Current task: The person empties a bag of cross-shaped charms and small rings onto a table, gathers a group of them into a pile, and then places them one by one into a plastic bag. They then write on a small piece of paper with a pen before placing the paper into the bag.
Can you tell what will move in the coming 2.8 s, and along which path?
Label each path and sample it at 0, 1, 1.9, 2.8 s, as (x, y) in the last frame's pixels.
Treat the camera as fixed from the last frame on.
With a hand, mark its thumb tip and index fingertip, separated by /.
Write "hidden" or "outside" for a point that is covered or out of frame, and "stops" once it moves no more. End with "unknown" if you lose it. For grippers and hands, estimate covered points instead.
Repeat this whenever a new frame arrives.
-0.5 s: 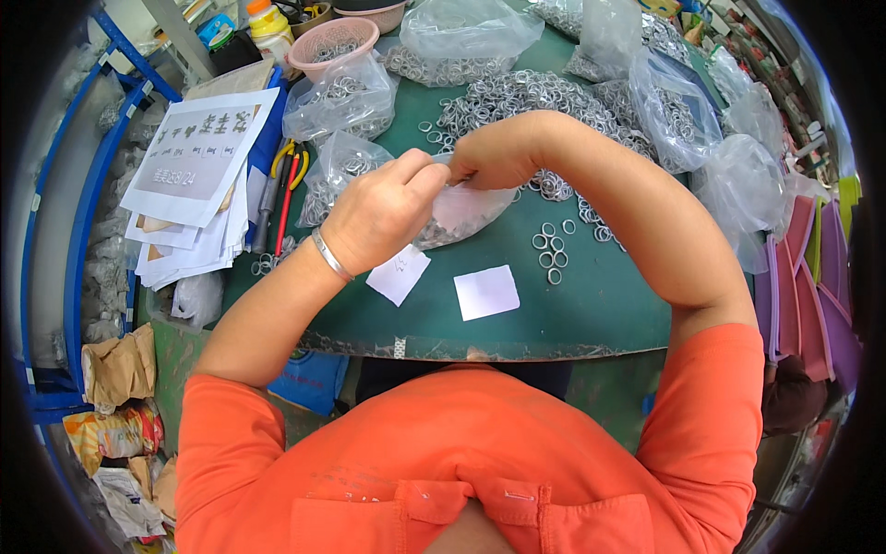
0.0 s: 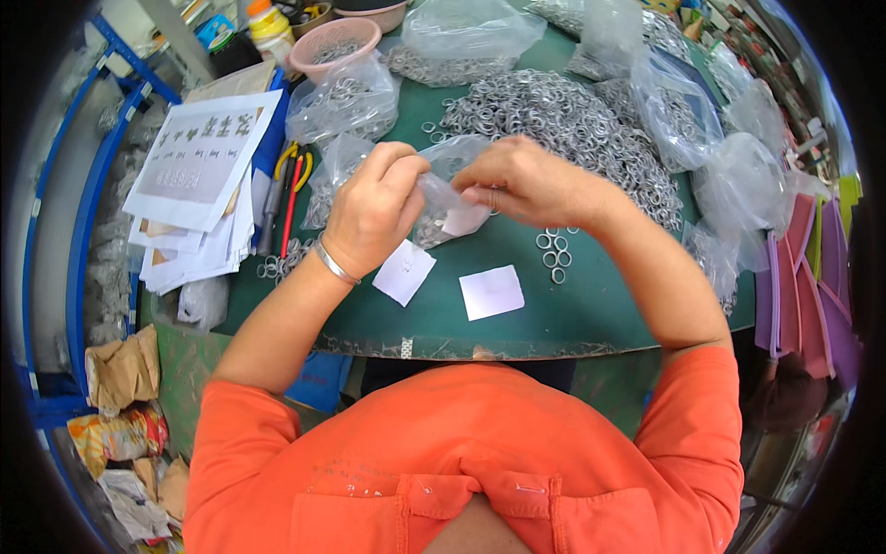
small clear plastic bag of metal pieces with a paper label: (450, 201) (681, 237) (610, 284) (592, 289)
small white paper slip: (404, 273) (404, 273) (313, 207) (388, 211)
left hand: (410, 184)/(420, 168) (495, 226)/(480, 173) (285, 209)/(281, 209) (508, 318)/(495, 236)
right hand: (474, 203)/(464, 184) (685, 214)/(693, 225) (605, 304)/(640, 276) (581, 323)/(603, 315)

